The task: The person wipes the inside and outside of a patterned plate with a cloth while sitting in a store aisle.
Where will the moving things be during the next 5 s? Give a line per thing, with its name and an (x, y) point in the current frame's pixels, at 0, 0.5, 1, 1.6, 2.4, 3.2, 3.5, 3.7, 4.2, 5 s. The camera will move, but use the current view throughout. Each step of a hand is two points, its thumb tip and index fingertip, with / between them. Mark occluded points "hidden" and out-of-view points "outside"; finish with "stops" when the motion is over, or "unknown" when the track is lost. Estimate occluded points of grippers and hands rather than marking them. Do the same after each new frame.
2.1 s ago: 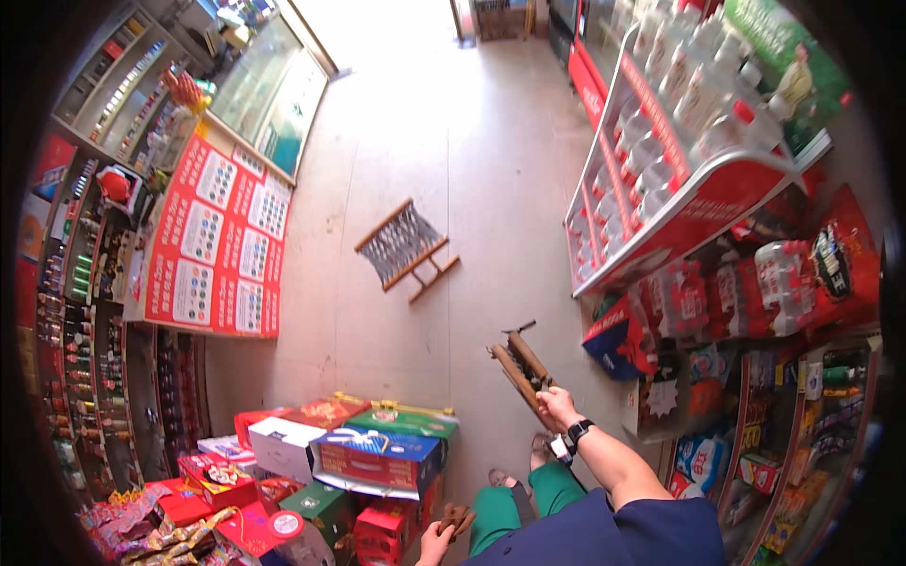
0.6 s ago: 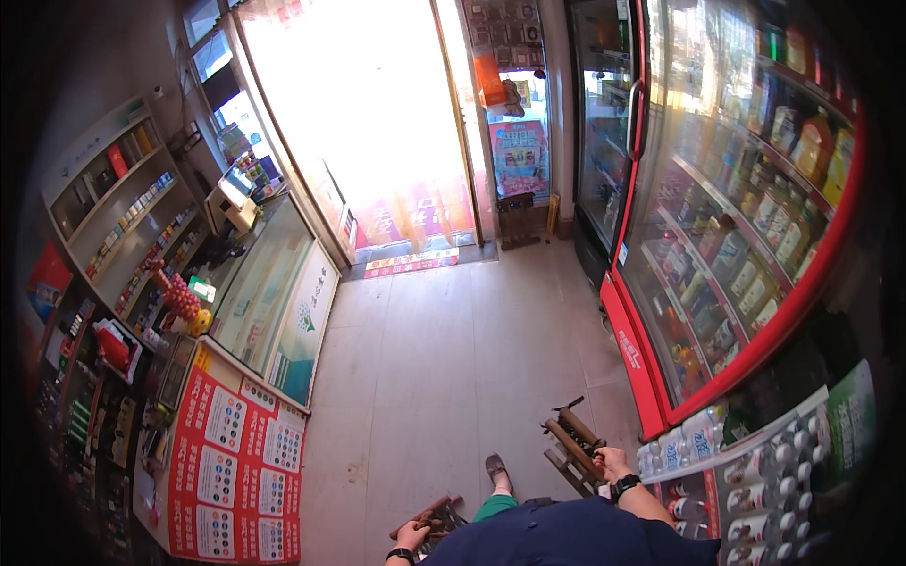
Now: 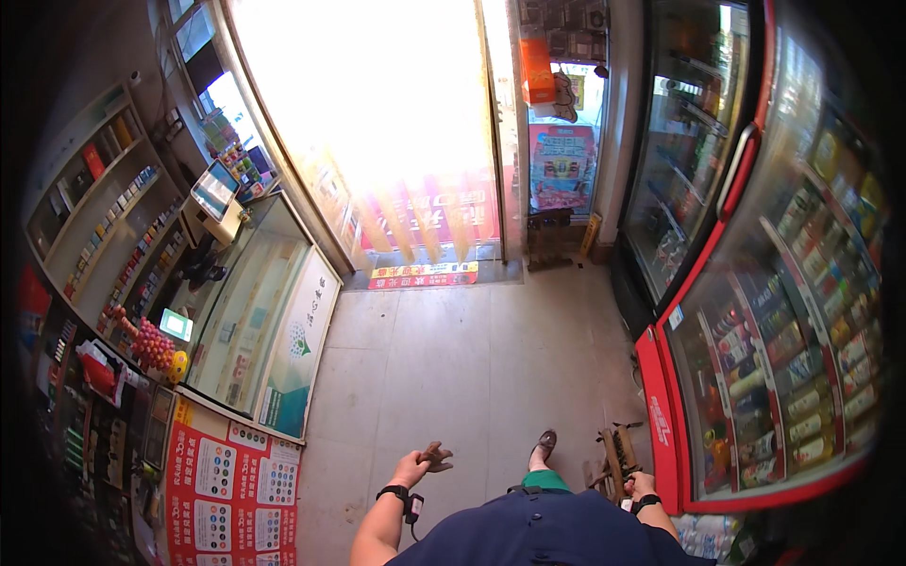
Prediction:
folded wooden stool: (616, 461) (602, 393) (593, 319) (559, 291) (557, 272) (554, 258) (554, 258) (554, 258) (554, 258) hidden
brown cloth: (435, 457) (452, 402) (458, 304) (479, 304) (514, 282) (506, 231) (495, 221) (484, 200) (462, 201) (473, 198)
left hand: (430, 461)/(425, 460) (447, 403)/(440, 407) (454, 303)/(450, 308) (475, 300)/(471, 306) (514, 279)/(511, 287) (504, 230)/(500, 234) (491, 222)/(488, 224) (478, 205)/(476, 203) (456, 203)/(451, 200) (464, 219)/(458, 221)
right hand: (632, 474)/(633, 476) (619, 370)/(619, 373) (597, 269)/(597, 272) (564, 236)/(566, 239) (557, 219)/(560, 223) (571, 222)/(575, 226) (555, 216)/(556, 218) (520, 198)/(517, 201) (471, 195)/(468, 199) (471, 191)/(468, 198)

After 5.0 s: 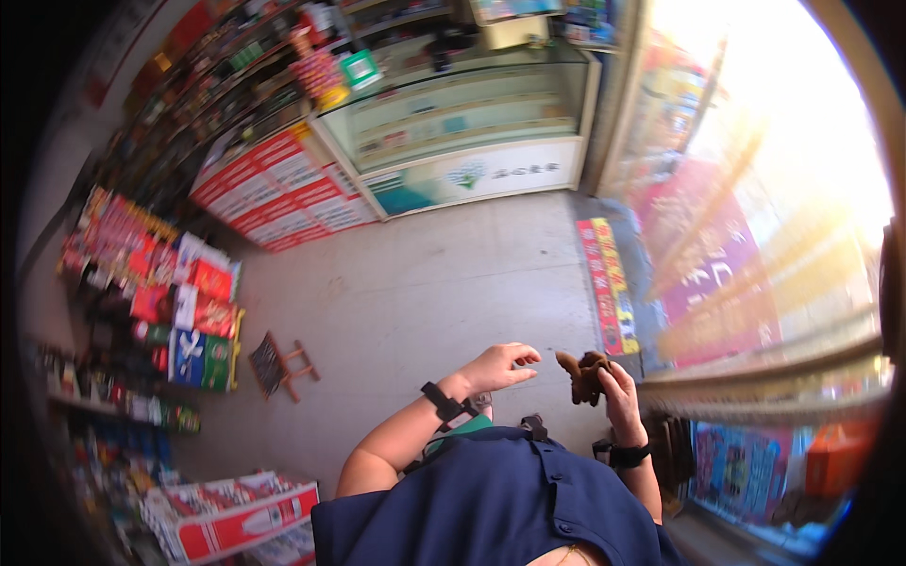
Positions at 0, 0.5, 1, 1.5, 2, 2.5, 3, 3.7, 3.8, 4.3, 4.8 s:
brown cloth: (585, 375) (458, 386) (306, 398) (275, 325) (246, 283) (184, 281) (179, 293) (181, 225) (185, 209) (195, 199) (196, 199)
left hand: (530, 372)/(533, 360) (404, 397)/(403, 383) (304, 411)/(302, 403) (260, 363)/(261, 360) (237, 317)/(237, 318) (193, 296)/(193, 293) (176, 302)/(177, 300) (176, 269)/(177, 269) (178, 276)/(179, 276) (188, 296)/(191, 300) (190, 289)/(193, 293)
right hand: (598, 369)/(587, 365) (458, 368)/(452, 370) (307, 381)/(312, 384) (263, 307)/(269, 315) (233, 268)/(241, 271) (182, 271)/(185, 277) (179, 282)/(180, 283) (180, 225)/(179, 228) (185, 208)/(183, 208) (195, 198)/(194, 195) (196, 197)/(195, 195)

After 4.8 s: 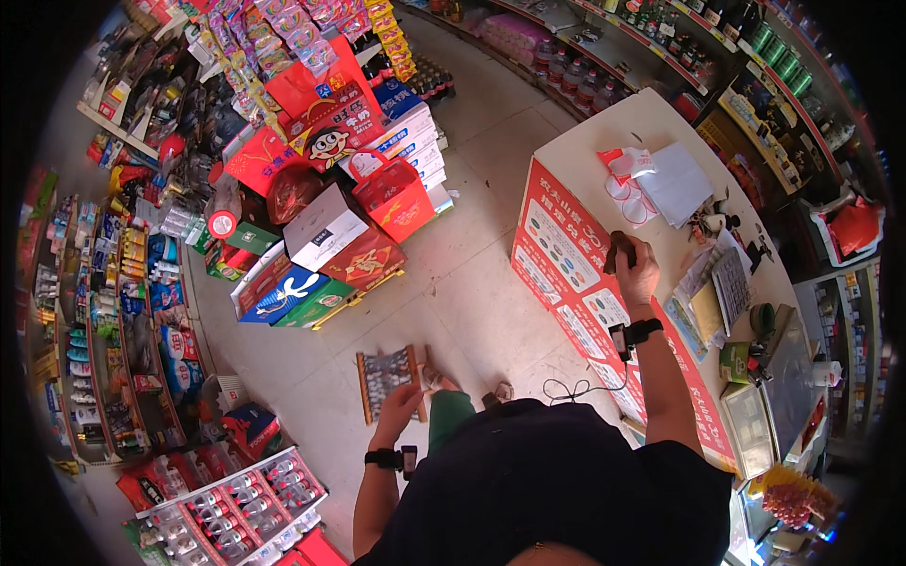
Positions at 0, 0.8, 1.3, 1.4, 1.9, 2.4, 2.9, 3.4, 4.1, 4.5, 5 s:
brown cloth: (619, 252) (573, 207) (566, 181) (567, 175) (569, 177) (567, 163) (548, 120) (556, 114) (547, 56) (605, 61) (625, 68)
left hand: (420, 395)/(418, 389) (369, 288)/(369, 289) (378, 276)/(376, 276) (389, 276)/(387, 275) (401, 251)/(398, 251) (408, 218)/(406, 221) (411, 145)/(409, 147) (413, 122)/(413, 124) (448, 84)/(447, 86) (489, 60)/(487, 62) (507, 48)/(503, 51)
right hand: (623, 250)/(628, 238) (581, 208)/(583, 194) (573, 180)/(577, 166) (572, 178)/(576, 163) (574, 179)/(578, 164) (573, 165)/(577, 152) (560, 114)/(569, 111) (567, 108)/(576, 109) (554, 55)/(560, 56) (609, 60)/(615, 64) (630, 68)/(635, 73)

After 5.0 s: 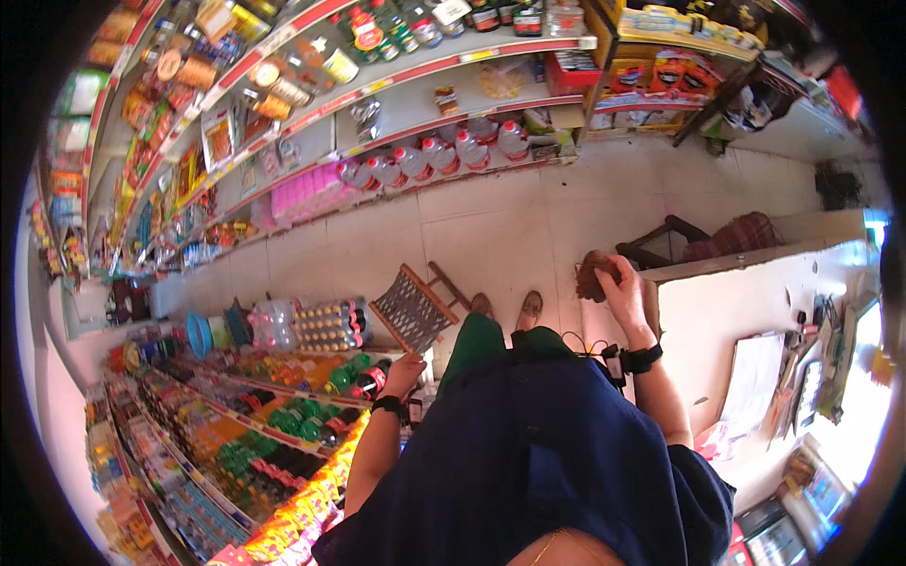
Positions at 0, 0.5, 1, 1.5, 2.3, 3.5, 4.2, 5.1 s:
brown cloth: (592, 276) (596, 258) (535, 212) (500, 233) (471, 223) (471, 204) stops
left hand: (426, 364)/(421, 360) (429, 292)/(427, 285) (408, 213)/(411, 209) (398, 197)/(399, 192) (391, 199)/(392, 195) (442, 150)/(440, 134) (437, 152)/(437, 144) (440, 157)/(441, 149)
right hand: (599, 271)/(604, 259) (604, 256)/(607, 245) (541, 211)/(546, 208) (503, 231)/(507, 231) (472, 224)/(479, 219) (477, 202)/(479, 199) stops

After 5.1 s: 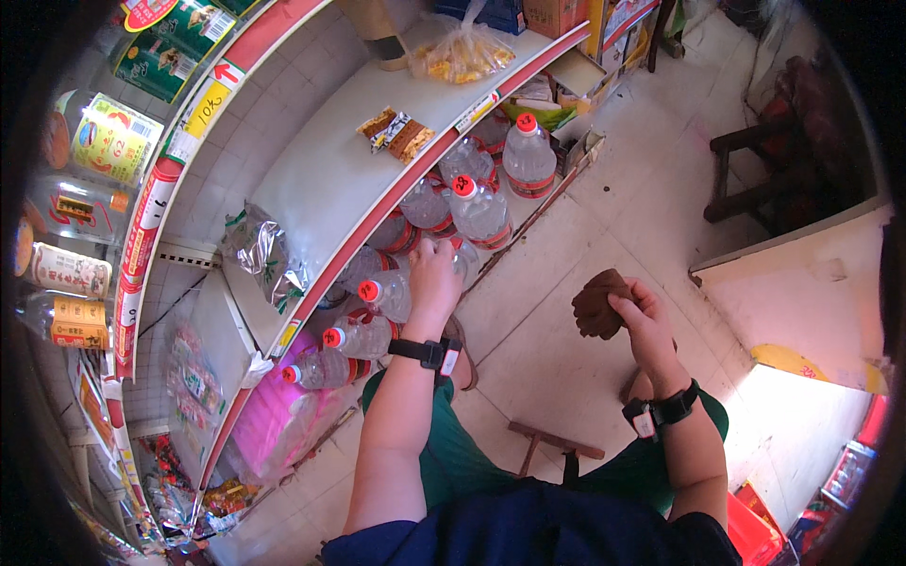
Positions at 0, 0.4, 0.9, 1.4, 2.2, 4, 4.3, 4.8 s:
brown cloth: (600, 304) (602, 296) (598, 301) (617, 307) (643, 282) (637, 268) (642, 259) (622, 272)
clear plastic jug with red cap: (457, 259) (458, 262) (458, 262) (465, 268) (580, 283) (594, 270) stops
clear plastic jug with red cap: (480, 214) (480, 214) (480, 214) (480, 214) (480, 214) (534, 298) (556, 316) (554, 325)
left hand: (456, 271)/(449, 255) (462, 268)/(453, 251) (457, 269)/(448, 251) (470, 280)/(462, 266) (591, 286)/(590, 274) (548, 295)/(543, 281) (569, 317)/(569, 301) (618, 285)/(616, 242)
right hand: (614, 299)/(608, 288) (617, 289)/(610, 278) (610, 298)/(603, 285) (629, 302)/(623, 290) (660, 275)/(651, 263) (651, 263)/(643, 253) (660, 256)/(654, 244) (631, 272)/(627, 262)

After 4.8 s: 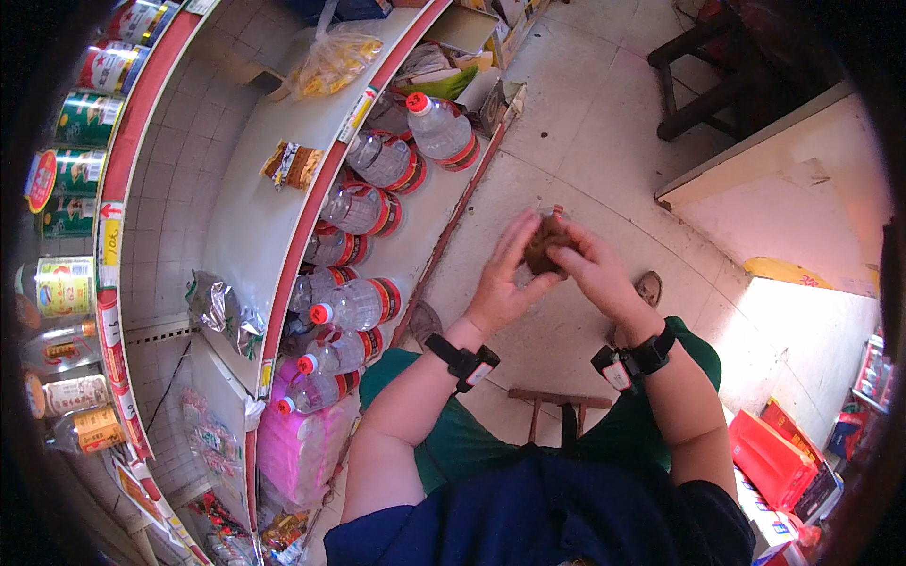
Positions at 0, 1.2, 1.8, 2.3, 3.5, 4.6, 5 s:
brown cloth: (546, 246) (424, 216) (419, 217) (414, 250) (427, 225) (415, 259) (460, 290)
left hand: (543, 263)/(529, 217) (444, 220)/(421, 206) (442, 228)/(422, 216) (435, 249)/(406, 243) (479, 226)/(436, 219) (444, 265)/(416, 252) (462, 293)/(456, 281)
right hand: (558, 242)/(553, 230) (533, 267)/(527, 253) (529, 285)/(524, 273) (543, 293)/(536, 275) (544, 301)/(538, 283) (545, 310)/(540, 293) (551, 299)/(544, 279)

